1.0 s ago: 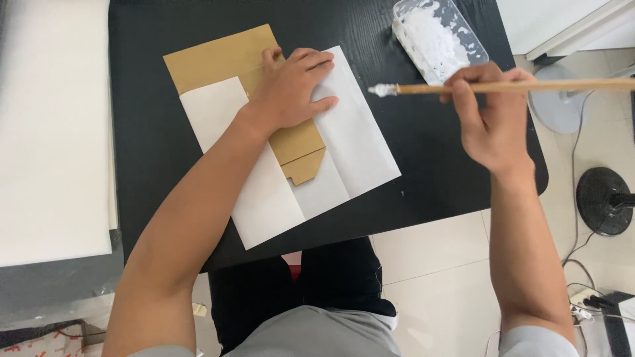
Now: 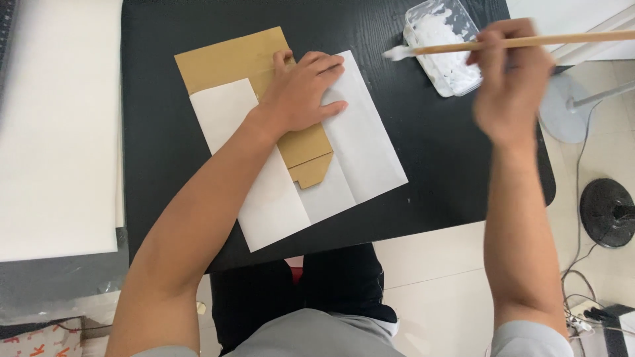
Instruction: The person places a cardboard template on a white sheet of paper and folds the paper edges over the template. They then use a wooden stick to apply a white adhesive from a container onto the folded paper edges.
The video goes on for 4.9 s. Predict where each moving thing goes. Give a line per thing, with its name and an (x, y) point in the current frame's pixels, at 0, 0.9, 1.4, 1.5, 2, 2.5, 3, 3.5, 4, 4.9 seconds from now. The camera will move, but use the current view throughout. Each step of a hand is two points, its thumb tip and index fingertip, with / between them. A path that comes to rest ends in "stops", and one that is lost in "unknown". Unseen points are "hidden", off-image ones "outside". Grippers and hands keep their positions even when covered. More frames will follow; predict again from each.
long wooden glue brush: (526, 42) (454, 39) (474, 27) (460, 35) (472, 32) (479, 36) (479, 41) (507, 68) (577, 27) (513, 106)
right hand: (493, 29)/(481, 41) (411, 40)/(403, 51) (422, 34)/(411, 46) (415, 32)/(410, 43) (429, 43)/(419, 60) (431, 38)/(420, 58) (438, 52)/(428, 76) (450, 68)/(439, 88) (548, 20)/(528, 39) (461, 100)/(449, 120)

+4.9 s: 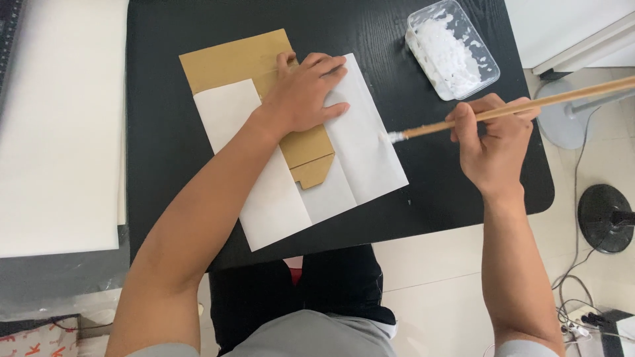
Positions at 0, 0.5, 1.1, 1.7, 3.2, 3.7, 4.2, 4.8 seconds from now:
long wooden glue brush: (514, 109) (518, 95) (512, 74) (487, 59) (567, 80) (502, 121) (495, 125) (495, 125)
left hand: (346, 104)/(341, 76) (346, 104)/(341, 76) (346, 104)/(342, 74) (346, 104)/(340, 68) (349, 52)/(350, 53) (250, 63)/(233, 79) (225, 173)/(222, 162) (230, 176)/(227, 165)
right hand: (462, 103)/(450, 123) (467, 95)/(455, 121) (458, 67)/(444, 88) (432, 61)/(418, 83) (537, 66)/(541, 71) (484, 120)/(497, 103) (474, 168)/(485, 156) (365, 219)/(380, 198)

